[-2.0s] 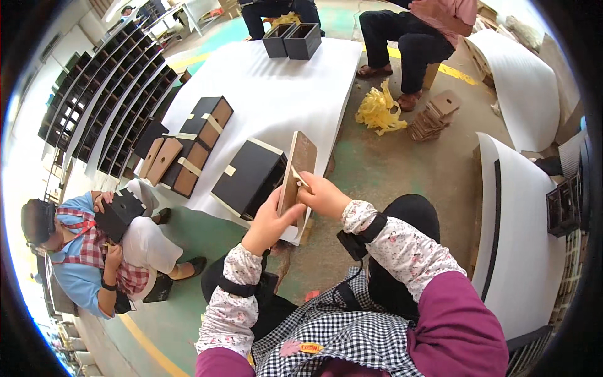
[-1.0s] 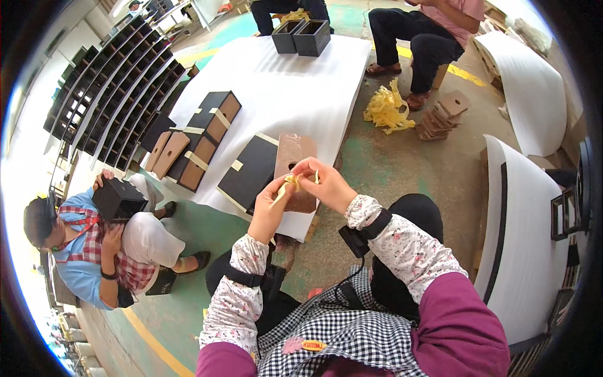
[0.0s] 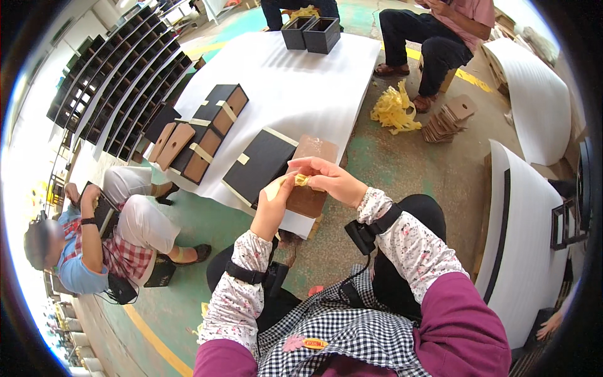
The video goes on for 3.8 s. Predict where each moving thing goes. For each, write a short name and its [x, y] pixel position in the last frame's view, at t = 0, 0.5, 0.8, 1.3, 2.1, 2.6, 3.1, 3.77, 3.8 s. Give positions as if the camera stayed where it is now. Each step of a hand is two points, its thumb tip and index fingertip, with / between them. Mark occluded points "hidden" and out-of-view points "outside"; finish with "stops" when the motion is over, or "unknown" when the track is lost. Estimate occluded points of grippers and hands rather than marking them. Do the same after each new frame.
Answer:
brown board panel with round hole: [312, 175] [302, 175] [316, 180] [314, 182] [302, 171] [290, 160] [309, 172] [305, 164] [305, 164]
bunch of yellow masking tape strips: [301, 180] [330, 129] [296, 178] [303, 171] [344, 131] [323, 163] [298, 179] hidden hidden
left hand: [292, 179]/[299, 175] [285, 175]/[296, 177] [293, 177]/[304, 173] [296, 179]/[304, 179] [288, 178]/[290, 171] [284, 174]/[282, 162] [300, 182]/[298, 171] [287, 178]/[287, 164] [286, 178]/[287, 165]
right hand: [308, 182]/[292, 166] [341, 136]/[330, 114] [301, 181]/[297, 170] [304, 172]/[302, 156] [353, 126]/[341, 129] [319, 166]/[320, 157] [307, 169]/[293, 165] [333, 154]/[336, 168] [326, 161]/[330, 175]

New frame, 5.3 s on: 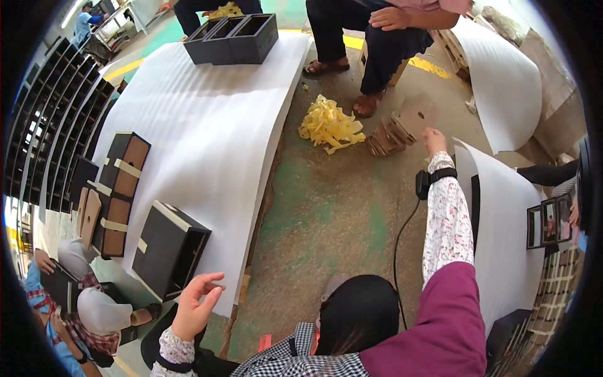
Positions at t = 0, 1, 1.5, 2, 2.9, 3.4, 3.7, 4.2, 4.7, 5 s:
brown board panel with round hole: [90, 217] [90, 217] [90, 217] [90, 217] [92, 214] [101, 211] [96, 212] [151, 206] [369, 201] [418, 143]
bunch of yellow masking tape strips: hidden [196, 283] [202, 274] [213, 258] [223, 292] [222, 280] [226, 272] [236, 255] hidden hidden
left hand: [218, 292]/[220, 278] [185, 264]/[162, 235] [198, 258]/[168, 225] [178, 251]/[168, 231] [104, 220]/[90, 212] [103, 209]/[93, 208] [98, 210]/[89, 200] [146, 175]/[156, 175] [267, 182]/[262, 166] [193, 228]/[180, 210]
right hand: [426, 128]/[425, 128] [189, 287]/[198, 286] [215, 323]/[209, 320] [213, 275]/[217, 266] [207, 272]/[216, 290] [219, 284]/[229, 287] [211, 288]/[238, 292] [217, 267]/[222, 246] [367, 216]/[353, 210] [412, 156]/[402, 165]

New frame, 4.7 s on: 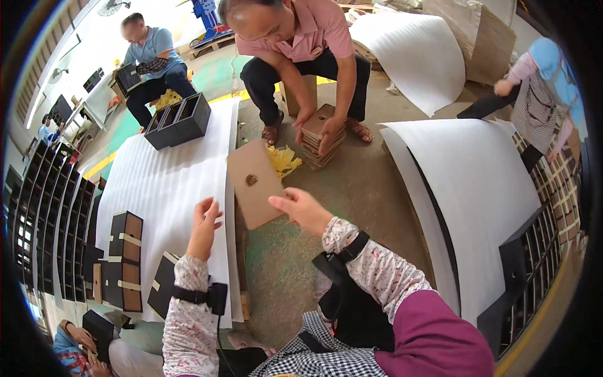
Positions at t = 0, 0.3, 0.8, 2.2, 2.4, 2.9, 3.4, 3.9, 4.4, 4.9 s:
black box with taped edges: [164, 286] [164, 286] [164, 286] [164, 286] [164, 286] [164, 286] [173, 289] [186, 288] [182, 288] [178, 289]
brown board panel with round hole: [255, 184] [302, 144] [316, 119] [322, 121] stops
bunch of yellow masking tape strips: hidden hidden hidden [220, 271] [208, 296] [189, 290] [195, 270] [192, 265] hidden hidden
left hand: [216, 205]/[214, 200] [187, 265]/[174, 255] [184, 273]/[170, 264] [189, 273]/[201, 263] [198, 297]/[206, 290] [184, 292]/[192, 294] [195, 286]/[174, 276] [194, 300]/[187, 277] [200, 285]/[182, 270] [204, 282]/[179, 269]
right hand: [273, 198]/[272, 203] [309, 154]/[310, 164] [316, 120]/[319, 132] [233, 274]/[226, 275] [217, 301]/[214, 304] [192, 286]/[180, 286] [196, 264]/[197, 269] [193, 263]/[195, 265] [196, 258]/[198, 259] [196, 264]/[194, 264]

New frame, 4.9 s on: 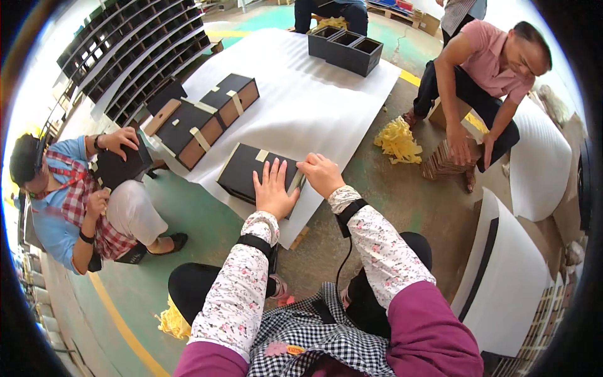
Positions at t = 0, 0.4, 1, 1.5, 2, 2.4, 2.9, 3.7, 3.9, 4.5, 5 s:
bunch of yellow masking tape strips: hidden hidden hidden hidden hidden hidden [324, 198] [307, 215] [306, 228] [322, 199] [327, 186]
right hand: [306, 170]/[302, 168] [304, 165]/[302, 161] [308, 166]/[306, 164] [309, 166]/[306, 164] [312, 174]/[311, 173] [312, 189]/[311, 189] [331, 173]/[322, 178] [296, 183]/[293, 193] [297, 201]/[292, 212] [324, 196]/[322, 202] [321, 179]/[321, 172]

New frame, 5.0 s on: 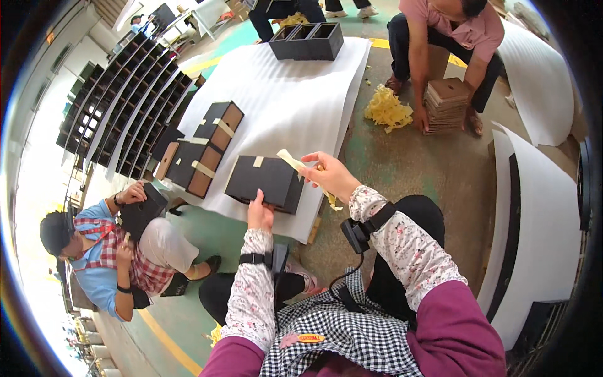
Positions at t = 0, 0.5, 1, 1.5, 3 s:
brown board panel with round hole: hidden [292, 202] [293, 201] [293, 200] [279, 184]
bunch of yellow masking tape strips: [311, 174] [307, 169] [288, 163] [285, 165] [319, 222]
left hand: [258, 190]/[262, 185] [254, 181]/[254, 180] [290, 195]/[280, 178] [290, 195]/[281, 180] [269, 186]/[252, 163]
right hand: [301, 170]/[303, 164] [300, 165]/[304, 170] [290, 169]/[294, 168] [288, 172]/[292, 172] [328, 224]/[327, 214]

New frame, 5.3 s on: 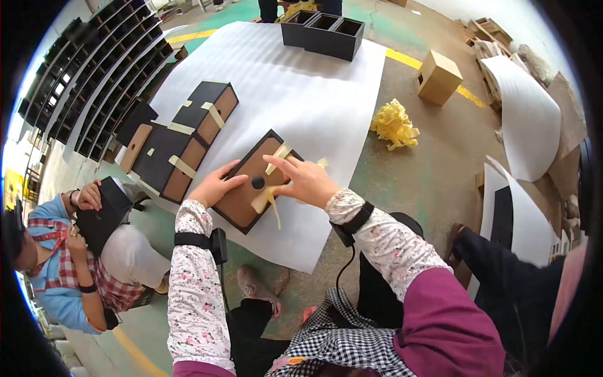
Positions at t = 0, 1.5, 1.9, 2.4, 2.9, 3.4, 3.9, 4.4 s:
black box with taped edges: [256, 182] [267, 195] [267, 195] [267, 195] [267, 195] [279, 197] [277, 191] [274, 192]
brown board panel with round hole: [254, 183] [326, 206] [326, 206] [310, 212] [298, 217] [289, 220] [294, 212] [335, 240]
bunch of yellow masking tape strips: [322, 165] [328, 176] [326, 172] [366, 202] [330, 281] [327, 259] [300, 249] [348, 264]
left hand: [245, 179]/[237, 164] [332, 179]/[318, 159] [313, 162]/[310, 165] [344, 223]/[334, 222] [329, 260]/[309, 246] [276, 209]/[258, 186] [276, 201]/[255, 179] [272, 202]/[252, 180]
right hand: [278, 193]/[270, 157] [335, 177]/[339, 168] [334, 166]/[335, 160] [391, 149]/[370, 163] [313, 266]/[294, 228] [312, 254]/[306, 239] [287, 225]/[286, 224] [340, 235]/[338, 243]

